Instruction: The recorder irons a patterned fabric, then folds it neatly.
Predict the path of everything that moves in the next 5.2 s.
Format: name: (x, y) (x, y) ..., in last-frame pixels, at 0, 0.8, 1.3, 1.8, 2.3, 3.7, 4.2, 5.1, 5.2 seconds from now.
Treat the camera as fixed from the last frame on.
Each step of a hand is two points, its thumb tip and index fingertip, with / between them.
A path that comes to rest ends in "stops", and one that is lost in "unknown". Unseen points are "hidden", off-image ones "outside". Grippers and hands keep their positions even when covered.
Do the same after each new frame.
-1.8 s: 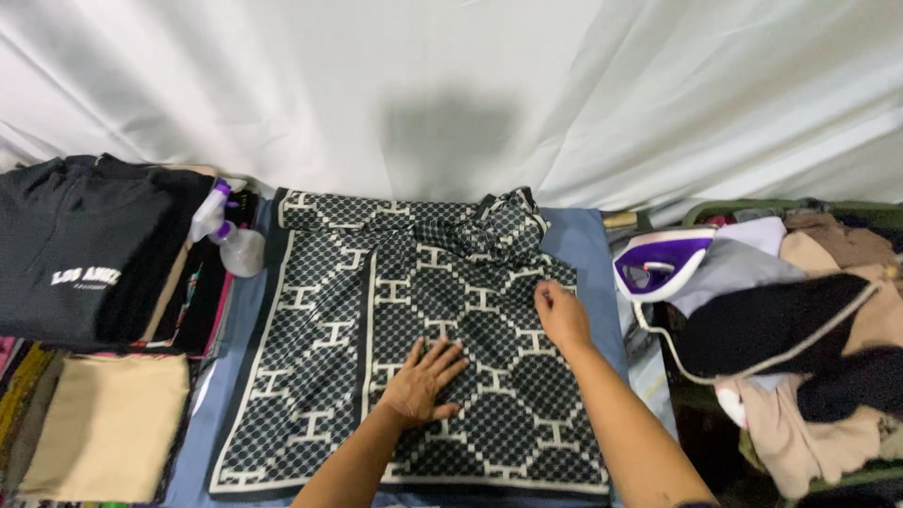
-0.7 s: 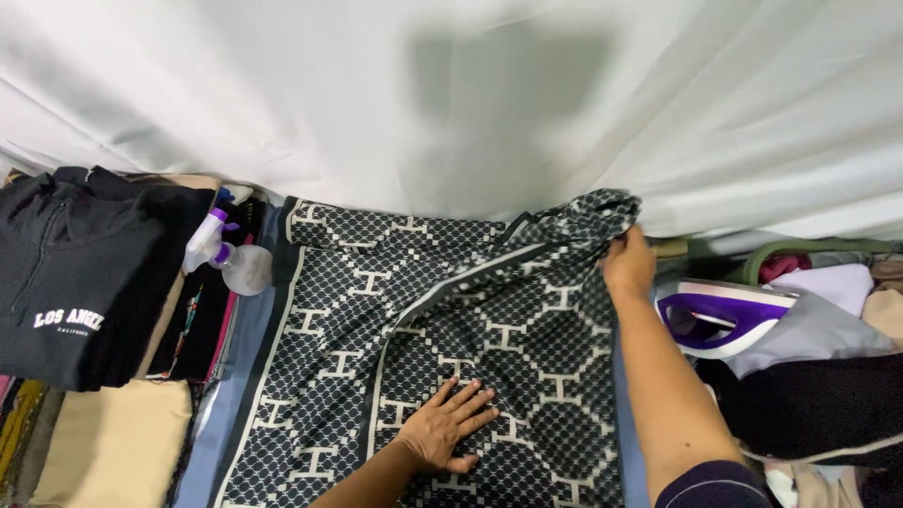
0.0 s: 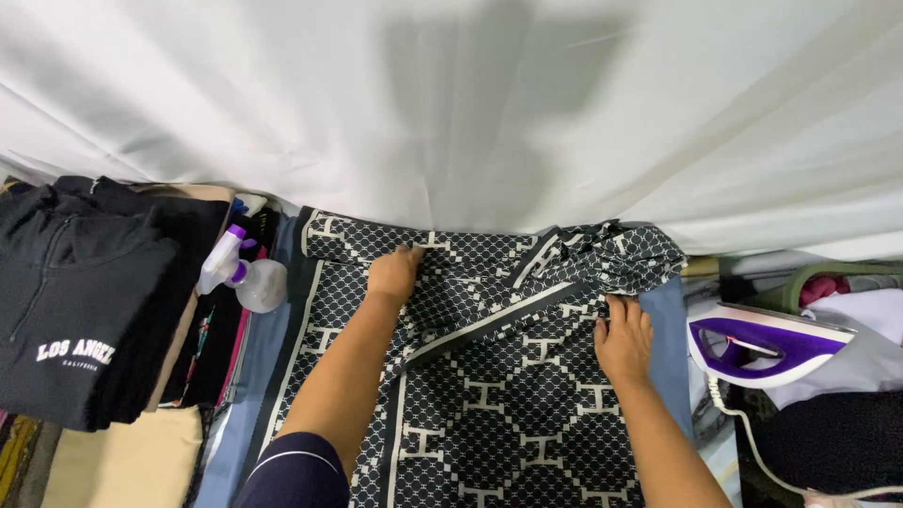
left hand: (410, 257)/(417, 254) (423, 248)/(427, 240) (435, 288)/(432, 255) (493, 326)/(488, 296) (426, 272)/(425, 270) (377, 293)/(384, 289) (404, 293)/(391, 261) (414, 329)/(397, 293) (420, 354)/(402, 316)
right hand: (600, 321)/(613, 296) (594, 308)/(606, 286) (596, 307)/(608, 282) (589, 289)/(602, 250) (610, 304)/(633, 297) (557, 330)/(576, 307) (621, 300)/(626, 299) (630, 311)/(639, 302) (611, 348)/(629, 325)

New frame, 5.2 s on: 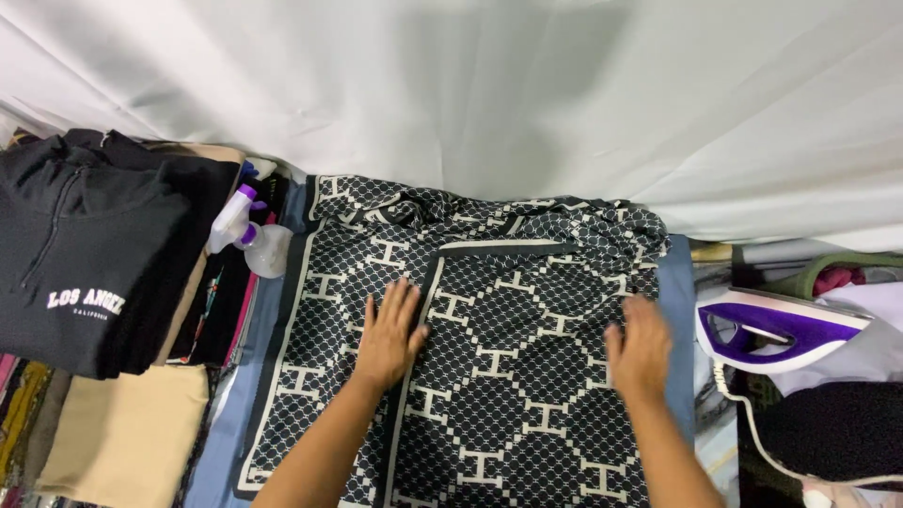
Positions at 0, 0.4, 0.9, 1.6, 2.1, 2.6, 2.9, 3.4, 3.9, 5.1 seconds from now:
left hand: (424, 323)/(408, 285) (420, 396)/(404, 357) outside/(420, 455) (412, 463)/(410, 423) (421, 405)/(436, 377) (457, 307)/(452, 276) (473, 276)/(466, 244) (467, 284)/(461, 250) (486, 368)/(479, 326) (478, 488)/(472, 438)
right hand: (615, 323)/(634, 301) (639, 409)/(663, 387) (648, 473)/(655, 477) (544, 461)/(557, 434) (566, 386)/(581, 355) (607, 324)/(623, 290) (607, 320)/(622, 286) (571, 294)/(573, 281) (563, 367)/(577, 331) (572, 495)/(589, 456)

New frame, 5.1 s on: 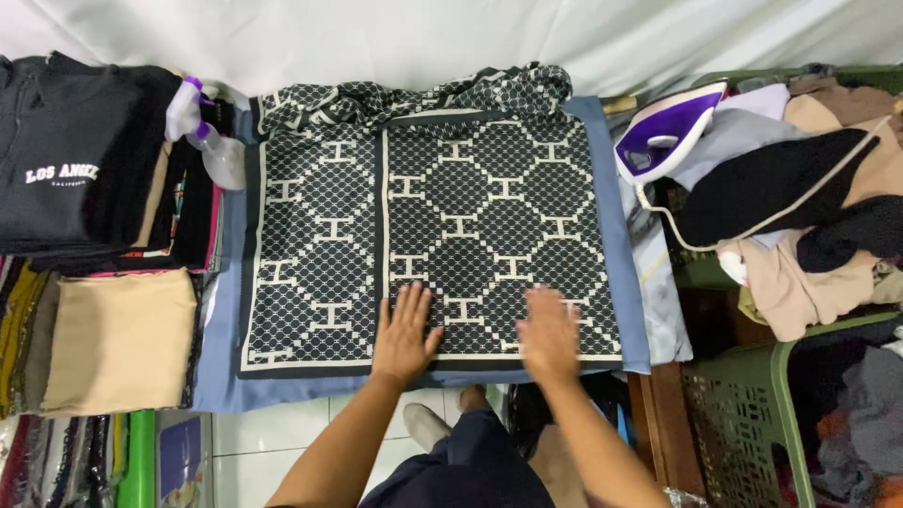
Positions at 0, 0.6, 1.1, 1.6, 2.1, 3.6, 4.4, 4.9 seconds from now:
purple and white iron: (666, 134) (666, 134) (663, 135) (541, 262) (555, 343) (447, 324) (394, 163) (464, 318)
left hand: (441, 329)/(429, 290) (445, 324)/(415, 285) (452, 326)/(413, 282) (447, 325)/(414, 282) (313, 326)/(257, 321) (366, 338)/(356, 316) (357, 342)/(348, 320) (402, 274)/(394, 235)
right hand: (523, 322)/(532, 290) (623, 281)/(627, 263) (645, 161)/(659, 151) (538, 250)/(541, 240) (558, 342)/(570, 322) (445, 323)/(461, 297) (382, 148)/(400, 142) (458, 331)/(471, 313)

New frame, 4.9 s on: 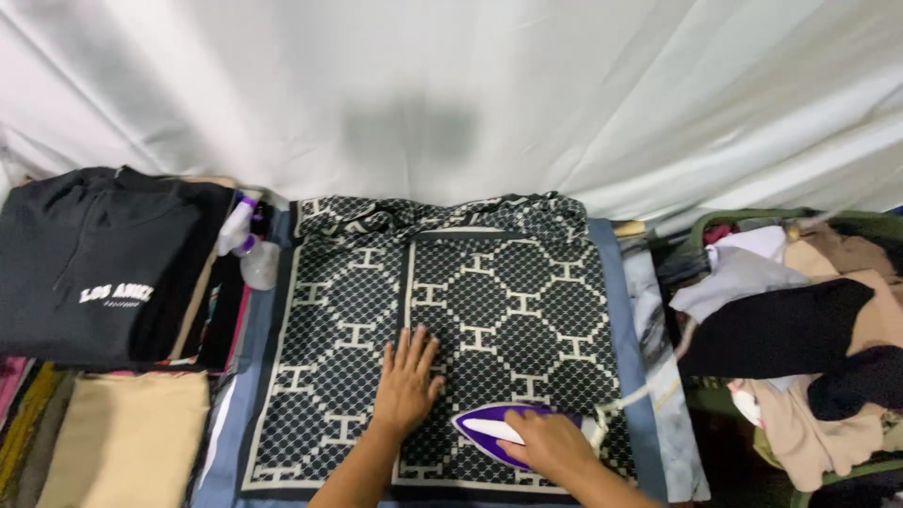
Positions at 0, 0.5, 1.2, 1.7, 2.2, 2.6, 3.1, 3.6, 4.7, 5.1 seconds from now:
black and cream patterned fabric: (435, 350) (435, 350) (435, 350) (435, 350) (435, 350) (435, 350) (435, 350) (435, 350) (456, 320) (449, 330)
purple and white iron: (511, 435) (559, 284) (601, 428) (605, 330) (646, 267) (676, 237) (681, 264) stops
left hand: (443, 376)/(437, 334) (460, 380)/(453, 338) (466, 374)/(461, 335) (467, 379)/(461, 338) (463, 380)/(458, 340) (462, 378)/(458, 339) (463, 382)/(458, 341) (434, 492)/(441, 426) (431, 425)/(419, 406) (393, 431)/(419, 412)
right hand: (501, 445)/(513, 424) (553, 269)/(571, 268) (593, 415)/(609, 421) (598, 305)/(614, 316) (642, 259)/(664, 262) (668, 254)/(693, 260) (667, 280)/(691, 283) (611, 420)/(647, 409) (592, 403)/(591, 394) (573, 444)/(587, 411)

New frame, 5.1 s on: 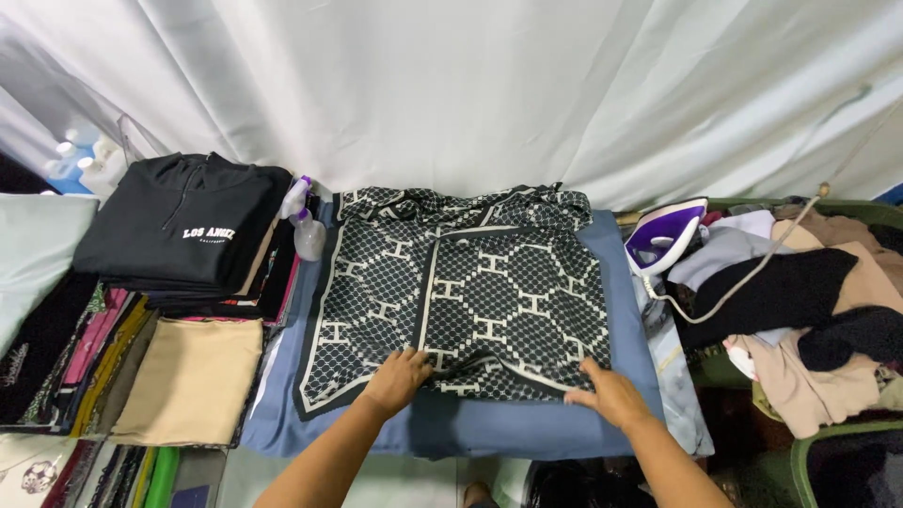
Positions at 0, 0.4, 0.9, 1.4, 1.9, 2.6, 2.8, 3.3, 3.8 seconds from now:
black and cream patterned fabric: (459, 296) (468, 314) (473, 343) (469, 332) (459, 312) (463, 300) (463, 304) (468, 285) (469, 295)
left hand: (408, 375)/(430, 362) (425, 406)/(436, 392) (419, 494)/(424, 464) (449, 379)/(441, 380) (455, 290)/(455, 282) (513, 275)/(518, 263) (509, 250)/(515, 244) (536, 201)/(536, 195) (504, 172)/(511, 164)
right hand: (567, 395)/(581, 368) (602, 429)/(586, 405) (588, 474)/(578, 462) (568, 414)/(576, 423) (576, 269)/(581, 260) (545, 238)/(514, 219) (542, 233)/(528, 222) (556, 189)/(547, 175) (586, 212)/(581, 210)

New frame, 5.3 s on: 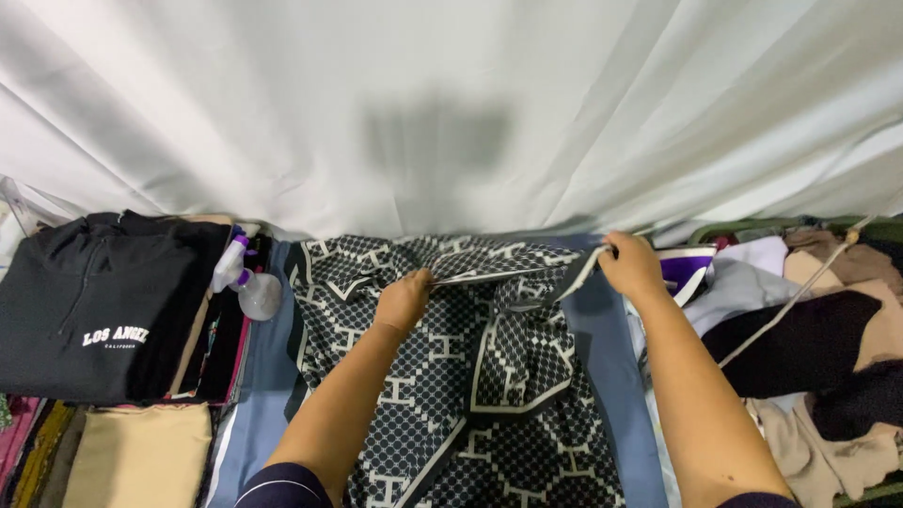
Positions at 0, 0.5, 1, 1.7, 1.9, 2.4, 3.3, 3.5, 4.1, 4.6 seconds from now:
black and cream patterned fabric: (449, 374) (445, 369) (444, 371) (455, 369) (451, 371) (456, 384) (473, 417) (471, 390) (456, 382) (463, 388)
left hand: (424, 286)/(427, 278) (428, 298)/(427, 294) (441, 309)/(449, 312) (370, 249)/(372, 241) (360, 244)/(360, 242) (351, 249)/(350, 241) (403, 367)/(406, 366) (407, 390)/(409, 386) (402, 398)/(413, 382) (410, 381)/(410, 376)
right hand: (602, 252)/(603, 238) (482, 376)/(469, 369) (462, 310)/(464, 308) (540, 318)/(559, 277) (575, 269)/(587, 251) (630, 265)/(629, 258) (648, 331)/(657, 325) (627, 372)/(627, 367) (428, 430)/(423, 424) (428, 396)/(427, 393)

